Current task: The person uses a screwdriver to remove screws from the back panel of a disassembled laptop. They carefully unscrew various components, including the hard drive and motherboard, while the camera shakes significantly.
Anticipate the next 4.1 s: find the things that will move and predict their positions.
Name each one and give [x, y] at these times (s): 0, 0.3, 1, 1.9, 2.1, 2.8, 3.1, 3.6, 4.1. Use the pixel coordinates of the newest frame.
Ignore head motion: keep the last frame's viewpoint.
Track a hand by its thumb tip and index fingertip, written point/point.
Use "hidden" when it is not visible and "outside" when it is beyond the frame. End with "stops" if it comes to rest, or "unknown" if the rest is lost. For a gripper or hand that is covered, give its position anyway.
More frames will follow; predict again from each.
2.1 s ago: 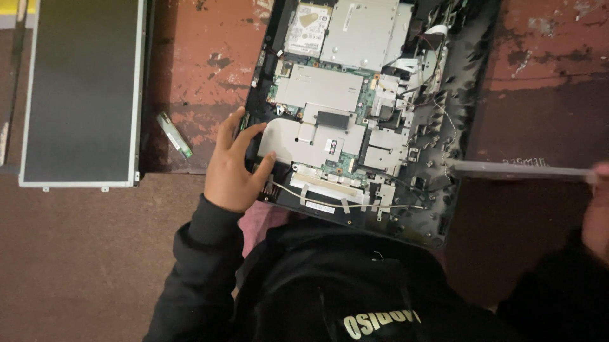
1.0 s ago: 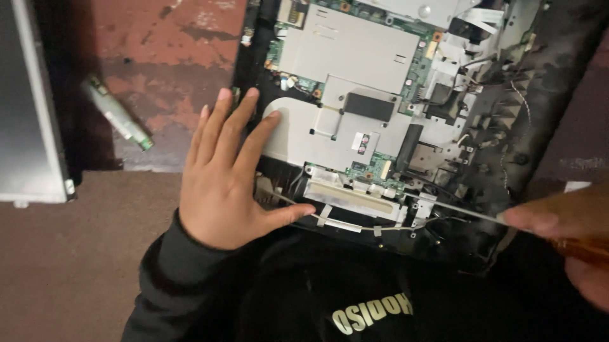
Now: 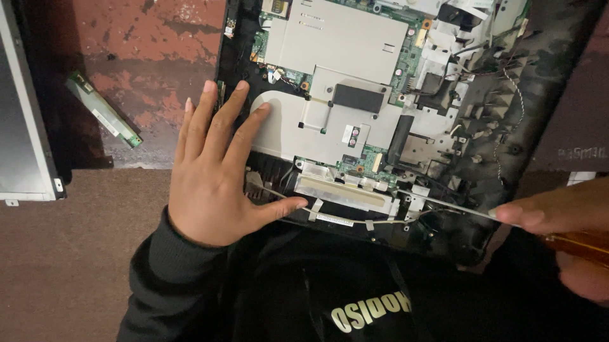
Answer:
orange-handled screwdriver: [540, 237] [520, 230] [492, 232] [497, 173] [508, 183] [528, 166] [546, 168] [507, 149] [501, 122]
left hand: [308, 204]/[268, 107] [312, 205]/[265, 108] [394, 194]/[425, 211] [422, 188]/[429, 188] [435, 185]/[394, 188] [372, 161]/[383, 167] [380, 178]/[382, 160] [337, 147]/[330, 155] [176, 99]/[167, 95]
right hand: [572, 284]/[525, 216] [537, 268]/[502, 195] [498, 258]/[449, 191] [441, 189]/[443, 168] [418, 194]/[425, 177] [457, 169]/[477, 150] [477, 168]/[496, 138] [554, 172]/[550, 168] [561, 128]/[539, 122]

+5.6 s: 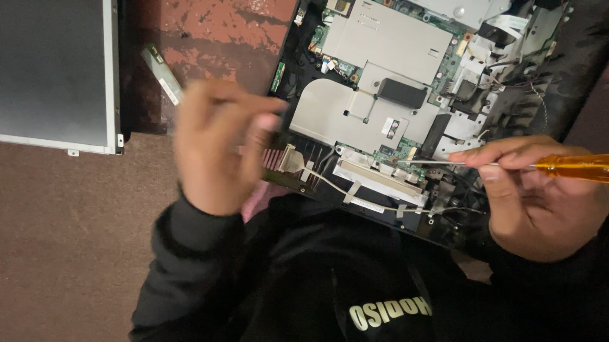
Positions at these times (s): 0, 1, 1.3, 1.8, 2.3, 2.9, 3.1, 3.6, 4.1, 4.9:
orange-handled screwdriver: [538, 166] [484, 158] [472, 138] [507, 135] [519, 127] [546, 131] [557, 132] [588, 135] [546, 144] [519, 144]
left hand: [267, 112]/[274, 106] [413, 166]/[422, 155] [426, 166]/[393, 168] [408, 159]/[428, 153] [383, 133]/[401, 132] [378, 141]/[392, 148] [389, 145]/[388, 153] [391, 138]/[375, 143] [389, 136]/[406, 132] [407, 158]/[406, 156]
right hand: [484, 163]/[504, 160] [482, 181]/[462, 105] [454, 166]/[450, 119] [423, 156]/[433, 131] [445, 144]/[444, 144] [466, 146]/[472, 126] [475, 146]/[485, 124] [511, 141]/[527, 119] [464, 152]/[468, 155] [448, 160]/[444, 152]

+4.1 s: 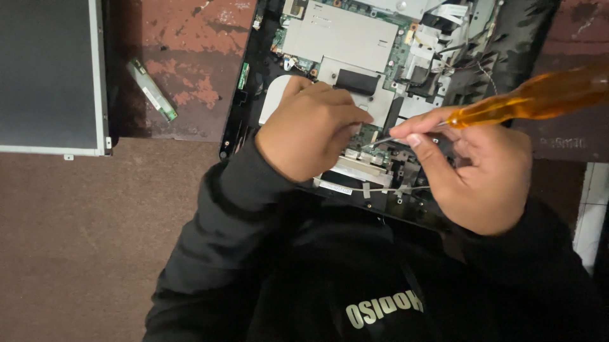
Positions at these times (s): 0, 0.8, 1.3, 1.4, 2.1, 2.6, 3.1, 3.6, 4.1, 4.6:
orange-handled screwdriver: [476, 114] [462, 119] [478, 114] [483, 114] [476, 114] [474, 119] [473, 116] [472, 112] [470, 109] outside
left hand: [354, 125]/[370, 121] [374, 145]/[372, 143] [356, 125]/[362, 124] [353, 130]/[360, 128] [239, 87]/[236, 93] [212, 95]/[211, 97] [200, 99]/[199, 99] [184, 105]/[197, 97] [191, 102]/[199, 100] [223, 11]/outside
right hand: [410, 129]/[413, 131] [396, 137]/[392, 130] [400, 129]/[404, 103] [407, 130]/[409, 101] [472, 106]/[490, 82] [479, 108]/[491, 84] [472, 110]/[487, 81] [479, 104]/[487, 77] [467, 101]/[480, 78] outside

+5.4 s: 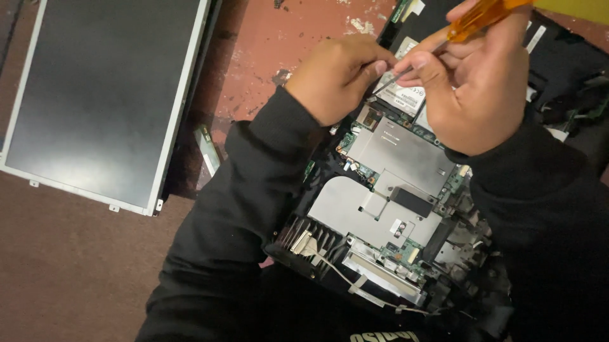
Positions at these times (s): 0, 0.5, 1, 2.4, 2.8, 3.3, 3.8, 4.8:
orange-handled screwdriver: [452, 36] [440, 33] [422, 39] [413, 45] [414, 43] [406, 45] [413, 41] [438, 51]
left hand: [383, 62]/[395, 65] [378, 82]/[395, 77] [405, 83]/[397, 84] [407, 82]/[379, 68] [416, 83]/[381, 77] [405, 79]/[395, 75] [419, 93]/[384, 67] [397, 62]/[377, 72]
right hand: [414, 47]/[450, 27] [406, 41]/[435, 24] outside/[485, 9] [398, 54]/[389, 58] [399, 45]/[412, 33] [401, 44]/[405, 41] [404, 43]/[411, 41] [444, 23]/[452, 19]

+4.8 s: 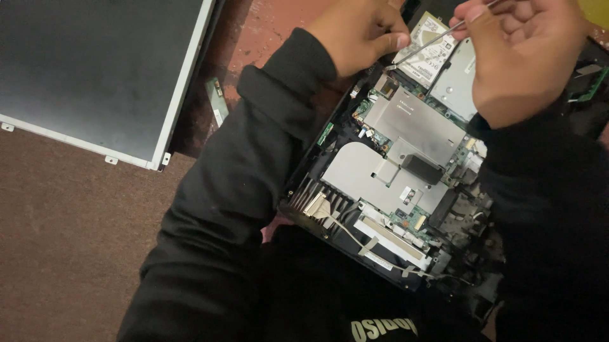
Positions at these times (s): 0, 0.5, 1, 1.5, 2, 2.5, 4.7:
orange-handled screwdriver: [457, 26] [479, 24] [545, 90] [540, 175] [555, 191] outside [594, 87]
left hand: [409, 39]/[389, 49] [411, 64]/[415, 44] unknown
right hand: outside outside outside/[587, 84] [592, 230]/[579, 213] [596, 212]/[587, 201] outside/[586, 175] outside/[607, 54]

